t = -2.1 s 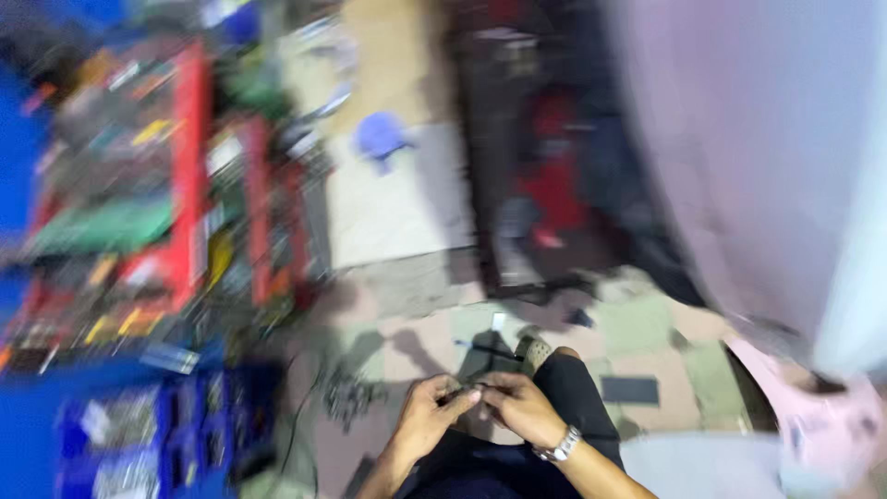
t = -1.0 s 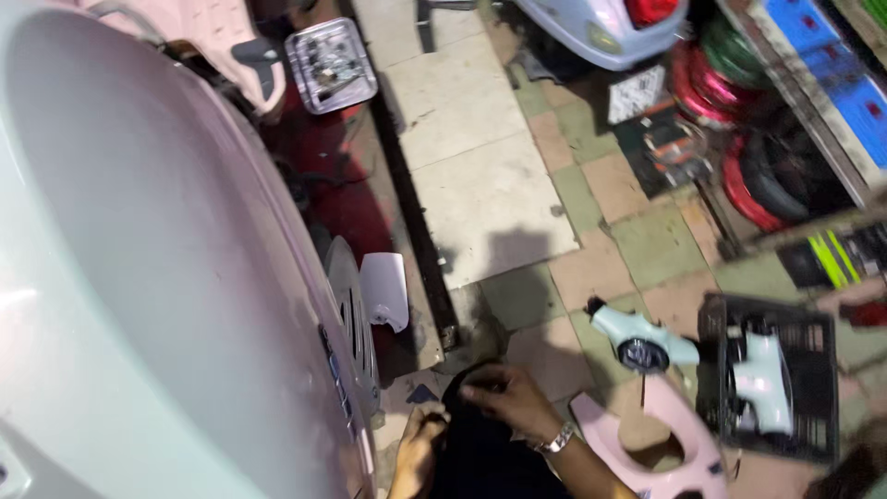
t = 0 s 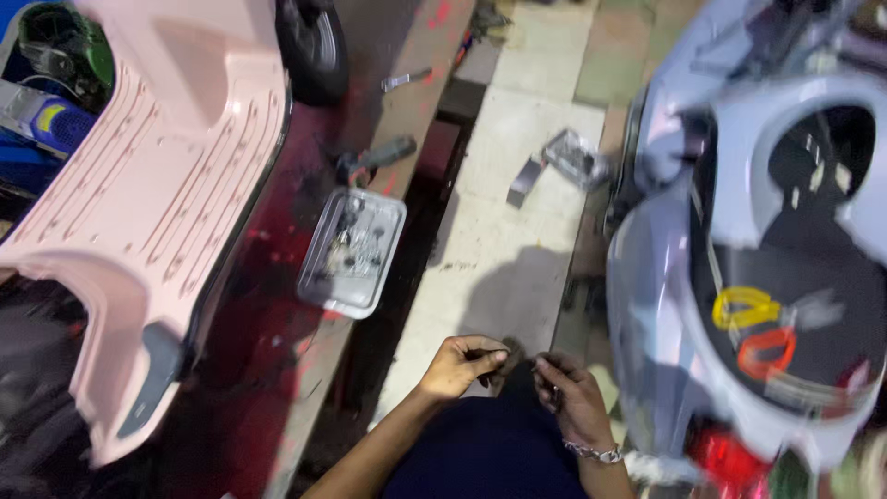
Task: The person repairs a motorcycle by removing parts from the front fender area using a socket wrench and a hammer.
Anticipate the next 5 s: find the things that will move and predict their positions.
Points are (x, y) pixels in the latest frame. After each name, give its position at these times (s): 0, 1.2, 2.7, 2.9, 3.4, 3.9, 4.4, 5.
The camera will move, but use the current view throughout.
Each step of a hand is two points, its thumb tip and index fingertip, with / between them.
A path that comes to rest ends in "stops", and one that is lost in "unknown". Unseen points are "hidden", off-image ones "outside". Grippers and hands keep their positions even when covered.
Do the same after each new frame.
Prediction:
pink front fender: hidden (283, 83) (283, 83) (283, 83) (283, 83) (283, 83) (239, 46) outside
left hand: (505, 355)/(511, 355) outside (291, 63)/(299, 75) (308, 71)/(315, 85) (294, 32)/(303, 37) (292, 11)/(301, 15) (171, 6)/(194, 0) (150, 4)/(146, 2)
right hand: (543, 362)/(535, 359) outside outside (199, 4)/(208, 14) (207, 62)/(216, 72) (173, 76)/(181, 80) (206, 113)/(208, 121) (169, 45)/(170, 62)

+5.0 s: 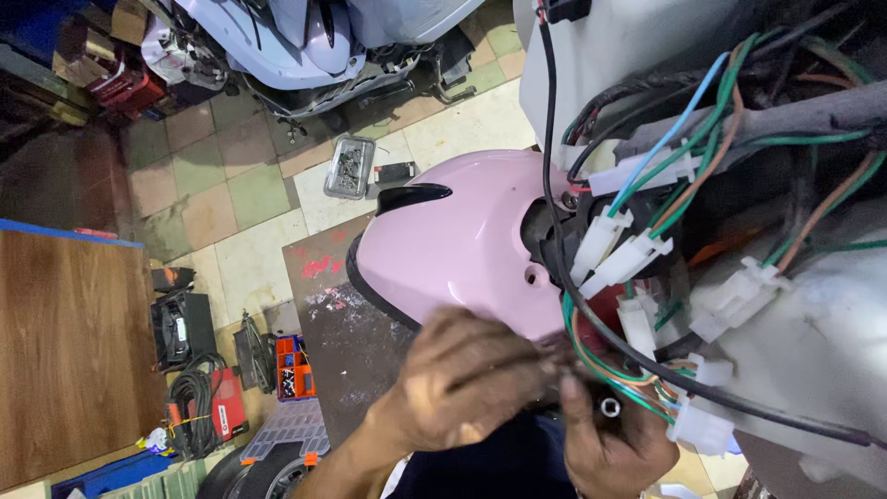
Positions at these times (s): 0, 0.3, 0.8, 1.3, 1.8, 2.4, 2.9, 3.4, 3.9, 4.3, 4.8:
pink front fender: (464, 243) (464, 243) (468, 253) (481, 246) (486, 209) (474, 215) (463, 224) (455, 223) (487, 257) (478, 252) (473, 283)
small metal socket: (610, 408) (585, 410) (571, 393) (579, 391) (587, 389) (589, 396) (584, 393) (600, 384) (616, 377) (582, 383) hidden
scooter front wheel with black tire: (374, 291) (374, 291) (374, 291) (374, 291) (374, 291) (374, 291) (374, 291) (374, 291) (374, 291) (405, 312) (346, 344)
left hand: (531, 389)/(539, 363) (514, 387)/(515, 361) (415, 196)/(407, 182) (414, 194)/(409, 183) (504, 261)/(505, 239) (532, 303)/(545, 291) (511, 327)/(505, 310) (540, 302)/(537, 292) (451, 314)/(451, 290) (433, 352)/(437, 340) (460, 403)/(458, 376)
right hand: (571, 382)/(603, 360) (538, 391)/(541, 373) (498, 369)/(578, 321) (517, 370)/(576, 336) (515, 360)/(557, 331) (512, 366)/(573, 343) (512, 369)/(567, 338) (534, 361)/(579, 328) (546, 349)/(600, 317) (505, 359)/(592, 318) (532, 388)/(617, 332)

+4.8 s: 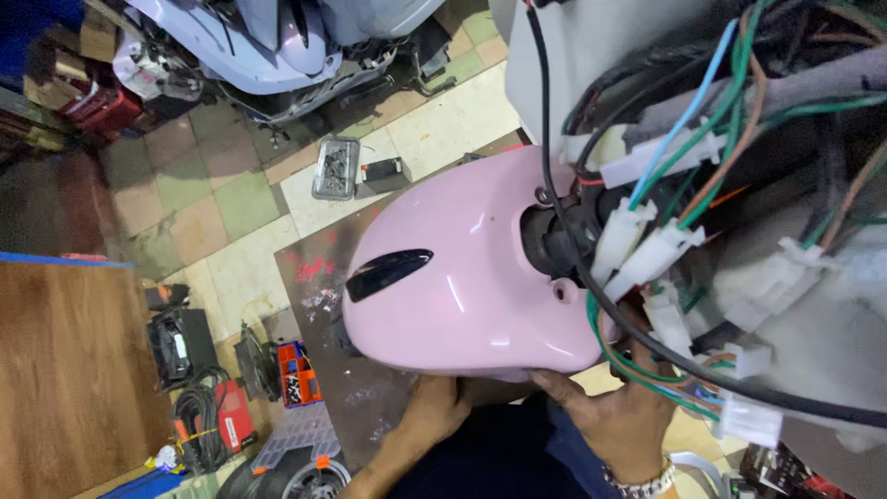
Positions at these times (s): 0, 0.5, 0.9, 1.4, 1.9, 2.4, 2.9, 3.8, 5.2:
pink front fender: (464, 270) (448, 265) (450, 258) (428, 231) (458, 204) (456, 206) (471, 251) (447, 238) (439, 247)
scooter front wheel with black tire: (346, 337) (345, 314) stops
left hand: (467, 387)/(464, 359) (467, 438)/(484, 424) (492, 392)/(499, 366) (529, 320)/(540, 290) (540, 292)/(550, 279) (531, 278)/(546, 270) (588, 438)/(613, 376) (595, 268)/(593, 240) (601, 266)/(590, 246)
right hand: (536, 371)/(621, 308) (545, 377)/(523, 355) (543, 366)/(567, 339) (545, 367)/(532, 352) (545, 367)/(563, 330) (542, 357)/(578, 313) (689, 457)/(670, 313) (613, 327)/(631, 294) (567, 291)/(593, 265)

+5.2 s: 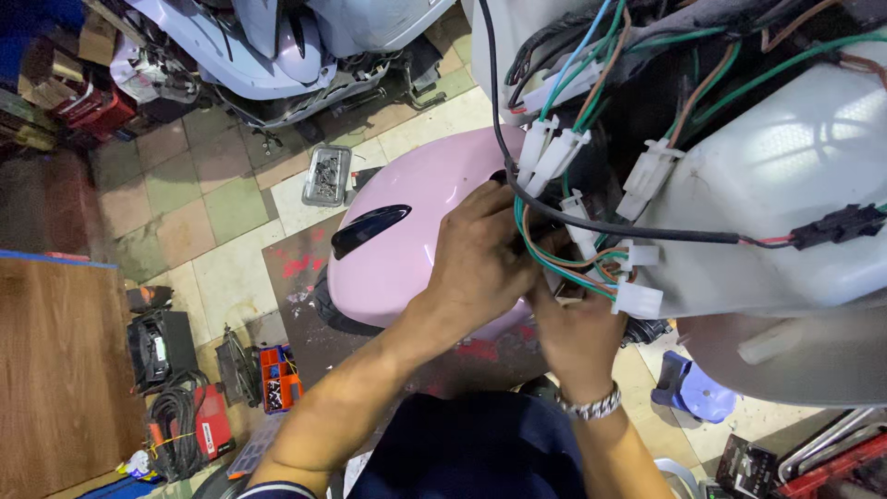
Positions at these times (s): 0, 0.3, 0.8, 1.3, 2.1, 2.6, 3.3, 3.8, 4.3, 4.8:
pink front fender: (416, 229) (417, 236) (404, 238) (406, 245) (410, 227) (415, 223) (417, 219) (425, 219) (420, 239) (416, 261)
left hand: (555, 240)/(545, 223) (555, 254)/(552, 216) (544, 273)/(548, 237) (561, 229)/(555, 185) (545, 209)/(559, 179) (541, 207)/(551, 179) (541, 197)/(564, 163) (548, 198)/(558, 174) unknown
right hand: (531, 271)/(553, 246) (561, 293)/(578, 276) (468, 408)/(469, 392) (395, 417)/(397, 403) (422, 401)/(428, 393) (422, 404)/(427, 394) (438, 420)/(447, 403) (445, 438)/(449, 423) (427, 447)/(435, 430) (385, 415)/(390, 415)

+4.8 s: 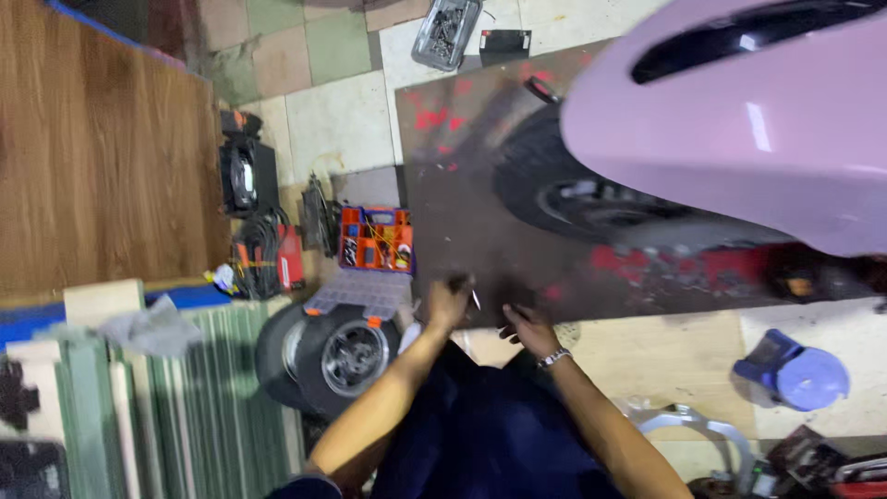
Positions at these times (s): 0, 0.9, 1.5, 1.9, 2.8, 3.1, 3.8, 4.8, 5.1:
small metal socket: (475, 299) (537, 296) (523, 246) stops
left hand: (478, 275)/(470, 270) (461, 294)/(458, 294) (427, 235)/(423, 239) (420, 207)/(420, 211) (440, 48)/(438, 56) (573, 31)/(570, 39) outside outside (844, 3)/(837, 13)
right hand: (503, 313)/(500, 314) (510, 272)/(516, 280) (462, 265)/(462, 284) (406, 226)/(417, 232) (466, 77)/(472, 88) (582, 55)/(585, 67) outside outside (726, 28)/(735, 17)

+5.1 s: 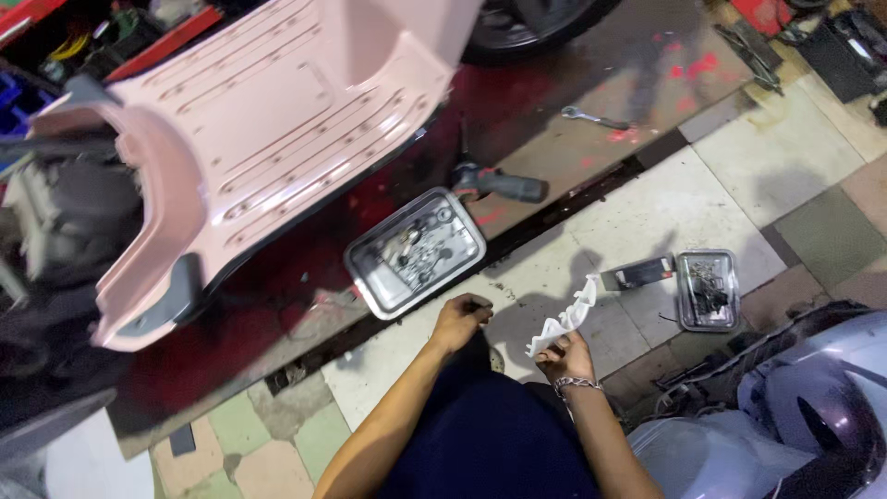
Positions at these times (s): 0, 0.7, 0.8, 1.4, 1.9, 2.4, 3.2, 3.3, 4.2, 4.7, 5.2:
small whitish plastic cover panel: (564, 319) outside outside outside outside outside outside outside outside outside outside
scooter front wheel with black tire: (534, 25) (534, 25) (534, 25) (534, 25) (534, 25) (534, 25) (534, 25) (534, 25) (740, 12) outside outside
left hand: (488, 311)/(489, 305) (779, 281)/(762, 280) (736, 274)/(718, 278) (679, 212)/(670, 221) (821, 110)/(807, 119) (796, 23)/(785, 48) outside/(673, 11) outside/(667, 22) (867, 23)/outside outside outside
right hand: (567, 318)/(557, 329) outside outside outside outside outside outside outside outside outside outside

